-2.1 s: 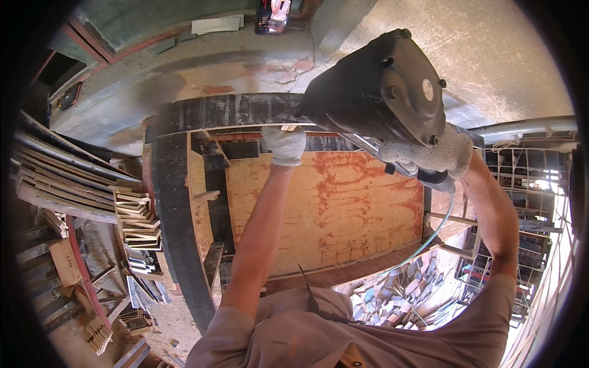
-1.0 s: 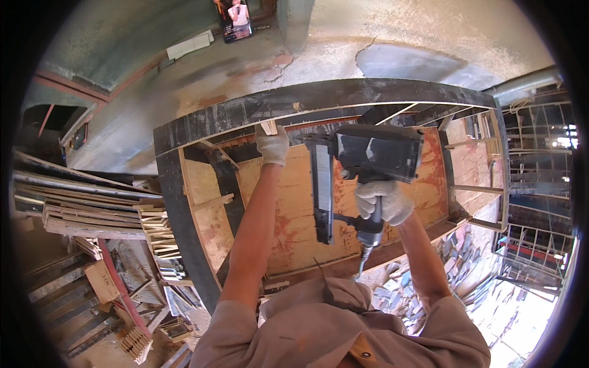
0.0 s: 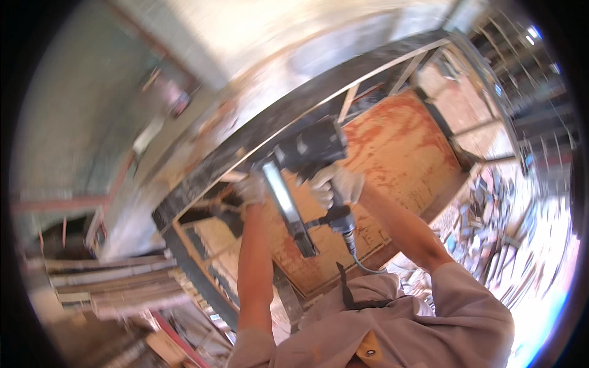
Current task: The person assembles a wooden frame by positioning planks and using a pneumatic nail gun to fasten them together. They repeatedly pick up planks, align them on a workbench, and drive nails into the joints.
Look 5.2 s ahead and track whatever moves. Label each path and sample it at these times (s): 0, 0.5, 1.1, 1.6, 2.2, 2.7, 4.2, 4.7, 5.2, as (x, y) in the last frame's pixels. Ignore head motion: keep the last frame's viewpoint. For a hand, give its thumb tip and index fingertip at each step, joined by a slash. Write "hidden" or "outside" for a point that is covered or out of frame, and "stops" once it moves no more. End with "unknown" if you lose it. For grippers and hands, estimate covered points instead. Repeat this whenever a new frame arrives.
black pneumatic nail gun: (308, 175) (451, 275) (476, 176) hidden hidden (470, 121) (470, 121) (470, 121) (463, 125)
large wooden frame with black planks: (336, 175) (336, 175) (336, 175) (336, 175) (335, 170) (348, 170) (400, 182) (446, 148) (451, 140)
left hand: (246, 161)/(240, 164) (235, 160)/(240, 171) (411, 235)/(401, 228) (416, 230)/(410, 224) (398, 242)/(392, 243) (382, 242)/(381, 234) (407, 248)/(410, 243) (458, 199)/(444, 221) (469, 176)/(454, 181)
right hand: (313, 187)/(306, 188) (434, 288)/(435, 286) (478, 192)/(478, 190) (472, 138)/(475, 134) (412, 102)/(404, 89) (390, 57)/(393, 57) (505, 129)/(499, 127) (505, 140)/(499, 141) (459, 135)/(467, 123)

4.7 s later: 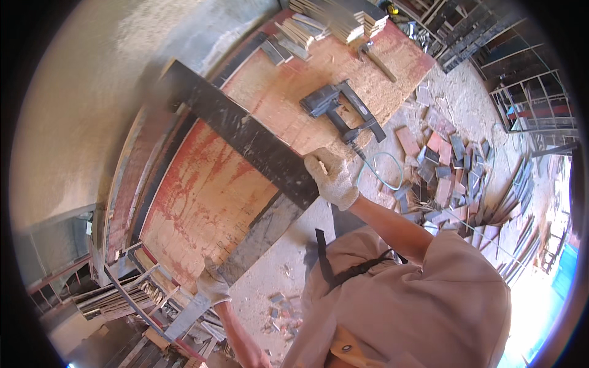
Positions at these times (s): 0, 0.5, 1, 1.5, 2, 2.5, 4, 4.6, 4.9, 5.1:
black pneumatic nail gun: (341, 110) (333, 111) (367, 105) (339, 109) (318, 108) (317, 105) (325, 93) (241, 41) (220, 41) (214, 40)
large wooden frame with black planks: (202, 207) (245, 197) stops
left hand: (208, 260)/(215, 272) (209, 241)/(213, 240) (245, 135)/(259, 132) (252, 115)/(271, 109) (248, 105)/(269, 95) (246, 105)/(268, 94) (232, 118)/(258, 102) (212, 85)/(217, 72) (232, 74)/(230, 65) (231, 74)/(232, 66)
right hand: (308, 157)/(307, 158) (328, 127)/(344, 104) (359, 126)/(357, 123) (340, 139)/(344, 145) (325, 146)/(334, 141) (329, 150)/(324, 137) (341, 133)/(331, 119) (248, 70)/(250, 68) (223, 58)/(227, 62) (215, 59)/(222, 61)

